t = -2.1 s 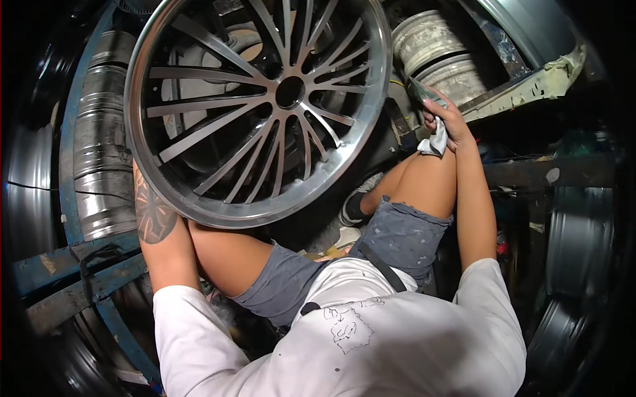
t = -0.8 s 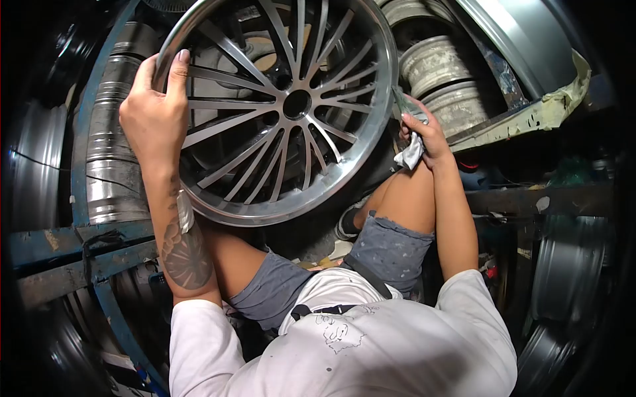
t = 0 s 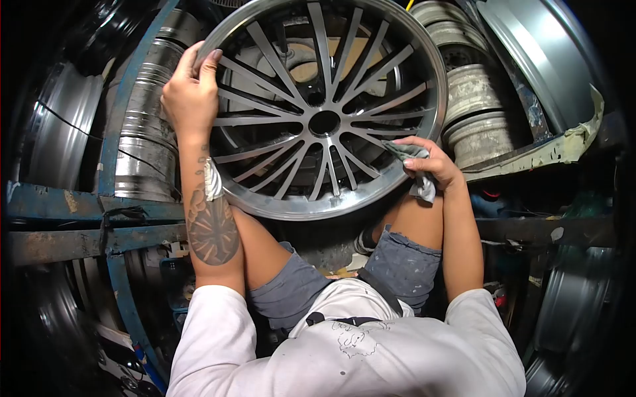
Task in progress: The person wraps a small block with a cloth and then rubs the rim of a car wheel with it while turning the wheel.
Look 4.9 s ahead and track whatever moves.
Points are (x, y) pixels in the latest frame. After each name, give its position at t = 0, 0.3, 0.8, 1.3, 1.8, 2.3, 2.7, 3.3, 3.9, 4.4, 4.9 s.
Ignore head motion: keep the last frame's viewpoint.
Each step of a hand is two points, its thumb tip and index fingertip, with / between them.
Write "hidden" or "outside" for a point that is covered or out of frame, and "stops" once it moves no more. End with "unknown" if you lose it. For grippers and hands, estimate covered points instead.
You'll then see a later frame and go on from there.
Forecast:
small block wrapped in grey cloth: (414, 162) (407, 152) (411, 151) (377, 138) (392, 132) (404, 122) (366, 128) hidden hidden (126, 86) (376, 202)
left hand: (215, 51)/(202, 46) (215, 58)/(201, 49) (211, 62)/(198, 58) (212, 70)/(199, 51) (374, 167)/(372, 133) (376, 173)/(386, 156) (371, 149)/(364, 130) (243, 126)/(251, 105) (189, 144)/(191, 133) (186, 116)/(179, 129) (202, 60)/(193, 62)
right hand: (406, 165)/(392, 145) (401, 160)/(391, 135) (404, 149)/(394, 131) (391, 132)/(372, 104) (406, 123)/(395, 106) (397, 126)/(405, 112) (356, 147)/(362, 111) (168, 143)/(142, 137) (148, 195)/(132, 192) (166, 119)/(144, 102) (385, 194)/(374, 181)

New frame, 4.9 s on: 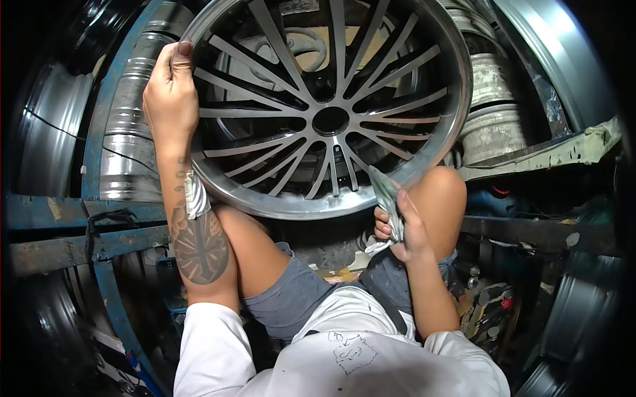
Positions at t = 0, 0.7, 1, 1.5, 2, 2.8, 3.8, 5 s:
silver multi-spoke alloy wheel: (330, 120) (333, 95) (332, 94) (339, 93) (344, 97) (342, 92) stops
small block wrapped in grey cloth: (388, 201) (366, 183) (363, 180) (368, 175) (364, 181) (364, 177) (370, 174) (366, 179)
left hand: (188, 41)/(180, 46) (196, 20)/(194, 42) (195, 22)/(194, 44) (193, 31)/(198, 46) (216, 20)/(205, 34) (212, 22)/(198, 36) (207, 21)/(208, 33) (203, 26)/(198, 30)
right hand: (398, 192)/(386, 178) (369, 192)/(369, 183) (370, 190)/(372, 183) (373, 183)/(369, 175) (371, 186)/(369, 175) (371, 185)/(370, 175) (371, 184)/(372, 175) (374, 189)/(375, 180)

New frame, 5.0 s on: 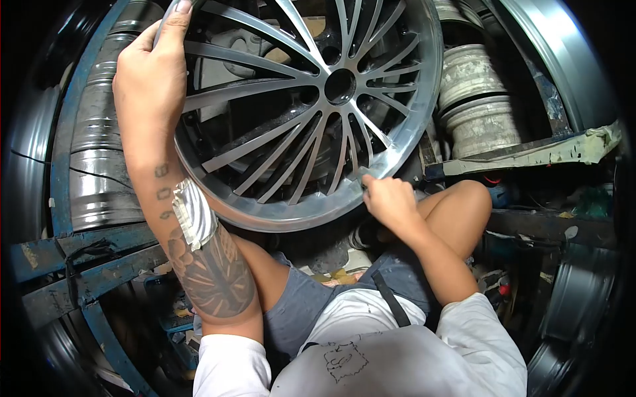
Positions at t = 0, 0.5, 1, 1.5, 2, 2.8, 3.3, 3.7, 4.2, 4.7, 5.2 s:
silver multi-spoke alloy wheel: (340, 85) (334, 83) (330, 86) (331, 87) (338, 90) (327, 96) (323, 97) (325, 96) (324, 98) (350, 95) (337, 97)
left hand: (178, 9)/(171, 17) outside/(186, 27) outside/(193, 29) outside/(191, 29) outside/(192, 42) outside/(200, 29) (192, 12)/(200, 12) (193, 15)/(189, 20) (193, 7)/(192, 46) (184, 12)/(184, 22) (160, 28)/(160, 38)
right hand: (373, 190)/(373, 179) (370, 190)/(370, 183) (371, 183)/(372, 173) (375, 179)/(375, 175) (372, 190)/(373, 182) (369, 185)/(374, 178) (367, 185)/(372, 178) (368, 186)/(375, 179) (369, 184)/(372, 181) (371, 189)/(369, 183) (368, 192)/(366, 191)

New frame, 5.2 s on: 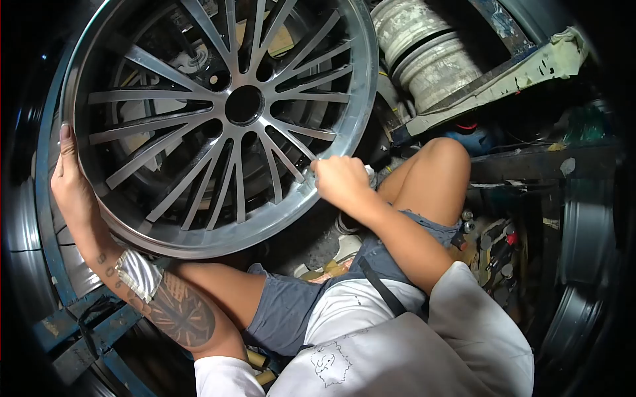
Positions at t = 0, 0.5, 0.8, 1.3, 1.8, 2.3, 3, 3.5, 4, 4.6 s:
silver multi-spoke alloy wheel: (243, 104) (245, 102) (245, 102) (235, 103) (209, 119) (242, 92) (231, 98) (236, 94) (234, 95) (239, 97)
small block wrapped in grey cloth: (313, 173) (309, 174) (309, 175) (318, 168) (325, 162) (320, 161) (322, 159) (324, 162) (327, 169) (330, 172)
left hand: (67, 128)/(77, 126) (68, 115)/(77, 118) (71, 111)/(77, 114) (78, 98)/(86, 94) (90, 75)/(100, 72) (83, 71)/(99, 77) (78, 87)/(93, 97) (78, 89)/(91, 93) (77, 92)/(89, 96) (77, 98)/(84, 99)
right hand: (319, 183)/(318, 182) (319, 184)/(318, 179) (318, 188)/(319, 180) (319, 183)/(321, 169) (330, 172)/(331, 165) (326, 170)/(328, 164) (327, 171)/(326, 160) (332, 174)/(330, 163) (334, 178)/(333, 166) (332, 182)/(331, 170)

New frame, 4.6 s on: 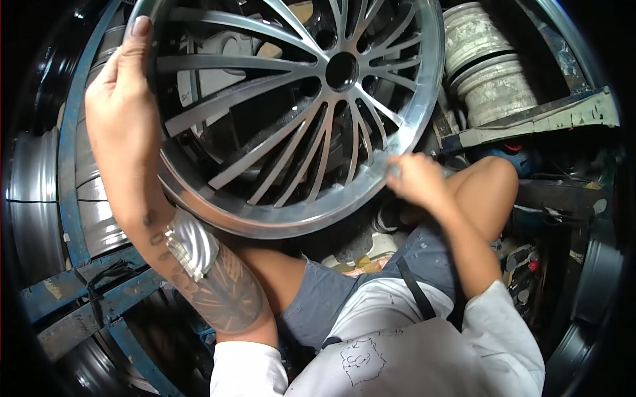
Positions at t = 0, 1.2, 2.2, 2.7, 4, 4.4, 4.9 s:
silver multi-spoke alloy wheel: (341, 70) (329, 78) (336, 94) (322, 102) (294, 115) (289, 124) (318, 99)
small block wrapped in grey cloth: (391, 168) (389, 162) (382, 171) (375, 183) (363, 187) (370, 179) (382, 187)
left hand: (144, 23)/(145, 34) (124, 62)/(139, 47) (136, 88)/(136, 72) (121, 133)/(118, 108) (134, 129)/(110, 94) (133, 135)/(110, 98) (140, 123)/(130, 107)
right hand: (392, 178)/(391, 165) (390, 171)/(392, 157) (390, 185)/(390, 173) (376, 196)/(375, 187) (373, 190)/(375, 181) (374, 191)/(377, 182) (381, 196)/(383, 180)

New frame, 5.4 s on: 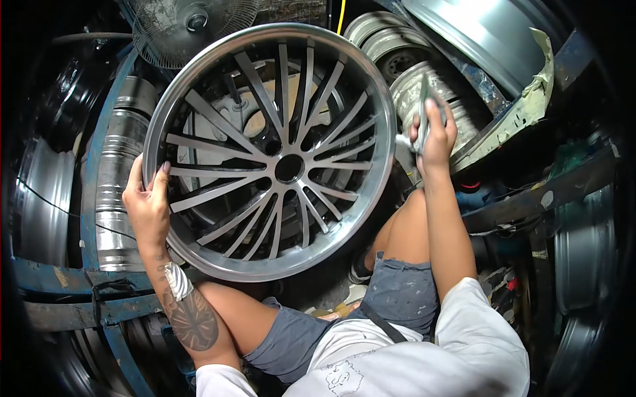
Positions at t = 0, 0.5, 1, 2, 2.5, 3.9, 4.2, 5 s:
silver multi-spoke alloy wheel: (289, 168) (282, 171) (277, 164) (281, 166) (278, 160) (295, 169) (293, 174) (299, 174)
small block wrapped in grey cloth: (424, 115) (421, 122) (378, 147) (402, 147) (391, 150) (420, 152) (387, 200) (312, 248)
left hand: (164, 164)/(158, 151) (159, 150)/(152, 150) (156, 142)/(153, 149) (135, 159)/(144, 161) (146, 152)/(141, 156) (158, 140)/(159, 161) (161, 158)/(149, 164) (310, 255)/(333, 251)
right hand: (430, 105)/(425, 95) (423, 108)/(418, 98) (393, 130)/(367, 115) (408, 127)/(399, 127) (397, 130)/(385, 126) (431, 134)/(435, 128) (386, 198)/(391, 178) (317, 258)/(314, 245)

